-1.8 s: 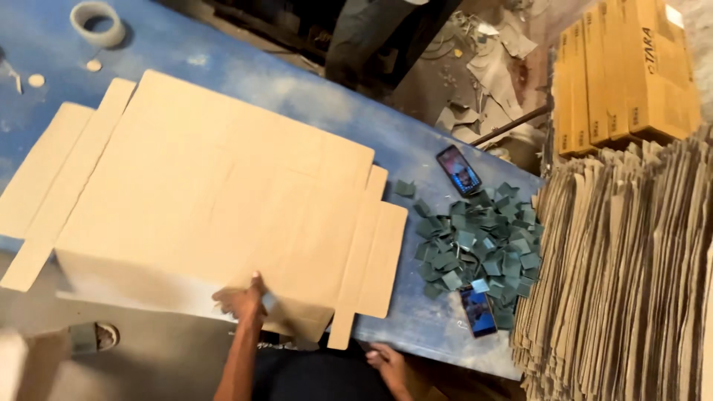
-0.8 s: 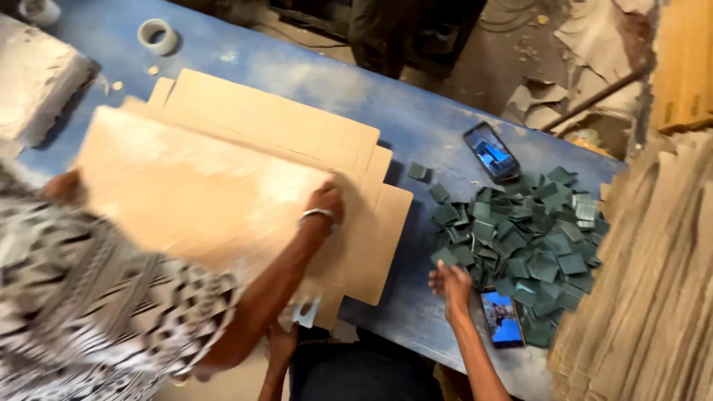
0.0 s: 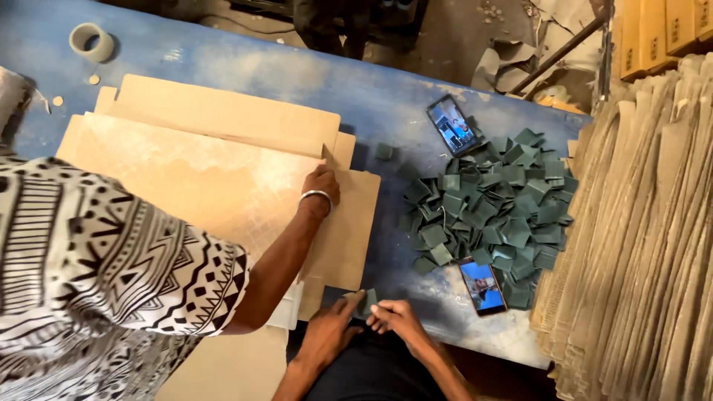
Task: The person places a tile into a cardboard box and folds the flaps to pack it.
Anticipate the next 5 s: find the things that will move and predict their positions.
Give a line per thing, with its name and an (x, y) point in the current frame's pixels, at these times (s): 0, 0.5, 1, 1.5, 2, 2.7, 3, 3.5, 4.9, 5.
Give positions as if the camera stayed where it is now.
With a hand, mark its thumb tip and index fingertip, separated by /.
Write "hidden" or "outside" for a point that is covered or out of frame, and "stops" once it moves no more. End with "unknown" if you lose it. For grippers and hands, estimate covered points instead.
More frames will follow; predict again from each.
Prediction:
cardboard box blank with yellow outside: (217, 200) (217, 200) (217, 200) (217, 200) (217, 200) (217, 200) (217, 200) (211, 220) (235, 221) (240, 223)
dark green corner protector: (369, 302) (351, 310) (327, 325) (164, 284) (90, 252) (104, 253) (105, 255) (108, 255) hidden hidden
dark green corner protector: (424, 265) (440, 255) (425, 253) (402, 273) (382, 289) (344, 286) (338, 291) (338, 293) hidden hidden
left hand: (358, 332)/(361, 293) (345, 324)/(352, 312) (332, 331)/(331, 320) (159, 288)/(165, 288) (93, 249)/(97, 260) (101, 251)/(103, 257) (100, 254)/(104, 255) (104, 258)/(103, 257) (129, 247)/(128, 256) (129, 242)/(131, 250)
right hand: (375, 307)/(371, 319) (435, 264)/(439, 250) (425, 264)/(429, 246) unknown

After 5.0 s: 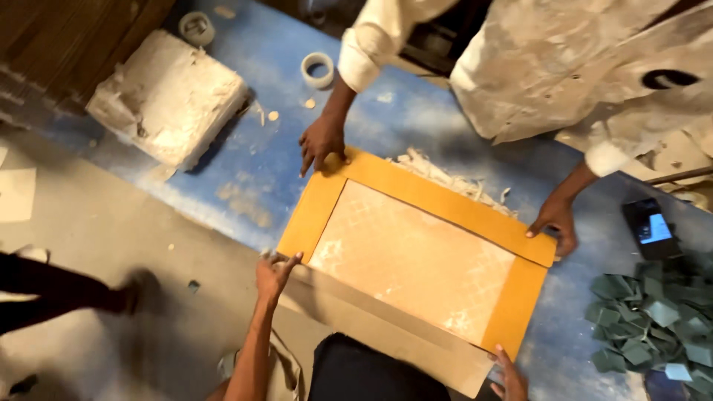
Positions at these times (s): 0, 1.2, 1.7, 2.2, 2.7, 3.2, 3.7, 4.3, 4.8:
cardboard box blank with yellow outside: (412, 267) (406, 259) (457, 211) (509, 161) (509, 161) hidden hidden hidden hidden
cardboard box blank with yellow outside: hidden outside outside outside outside outside (396, 237) (377, 250) (381, 253)
left hand: (299, 256)/(289, 261) (366, 313)/(372, 299) unknown
right hand: (501, 350)/(494, 352) (507, 353)/(487, 340) outside outside outside outside/(590, 355) (423, 379)/(420, 341) (420, 311)/(420, 279) (436, 321)/(438, 298)

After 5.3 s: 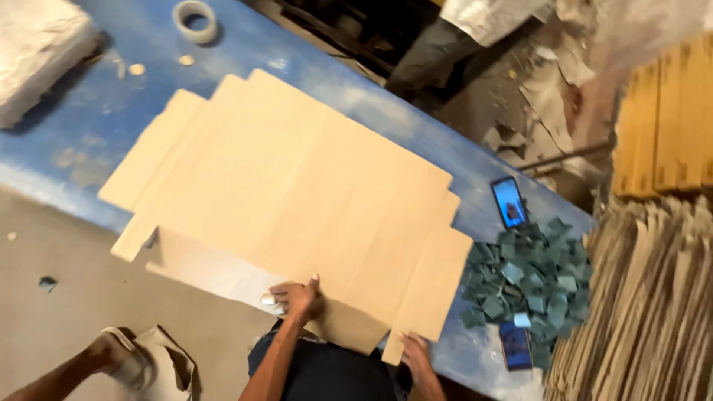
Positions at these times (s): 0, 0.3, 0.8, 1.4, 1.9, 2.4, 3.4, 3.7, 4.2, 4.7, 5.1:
cardboard box blank with yellow outside: (292, 212) (281, 196) (295, 198) (291, 192) (288, 192) (314, 181) (325, 224) stops
dark green corner protector: hidden hidden (475, 313) (470, 294) (470, 317) (423, 352) (438, 351) (389, 350) (253, 285) (169, 227) (161, 233)
dark green corner protector: hidden hidden hidden hidden hidden hidden (439, 351) (433, 361) (425, 343) (418, 328) (414, 328)
left hand: (316, 275)/(269, 292) (308, 271)/(263, 289) (310, 287)/(279, 286) (325, 339)/(293, 319) (320, 342)/(294, 320) (298, 338)/(276, 321) (446, 363)/(447, 341) (393, 352)/(390, 339) (251, 288)/(248, 293) (173, 224)/(166, 231) (169, 229)/(166, 240)
right hand: (403, 334)/(404, 332) (398, 322)/(395, 321) (424, 332)/(421, 332) (475, 299)/(474, 300) (474, 330)/(486, 347) (434, 357)/(454, 371) (445, 341)/(444, 347) (431, 366)/(429, 361) unknown

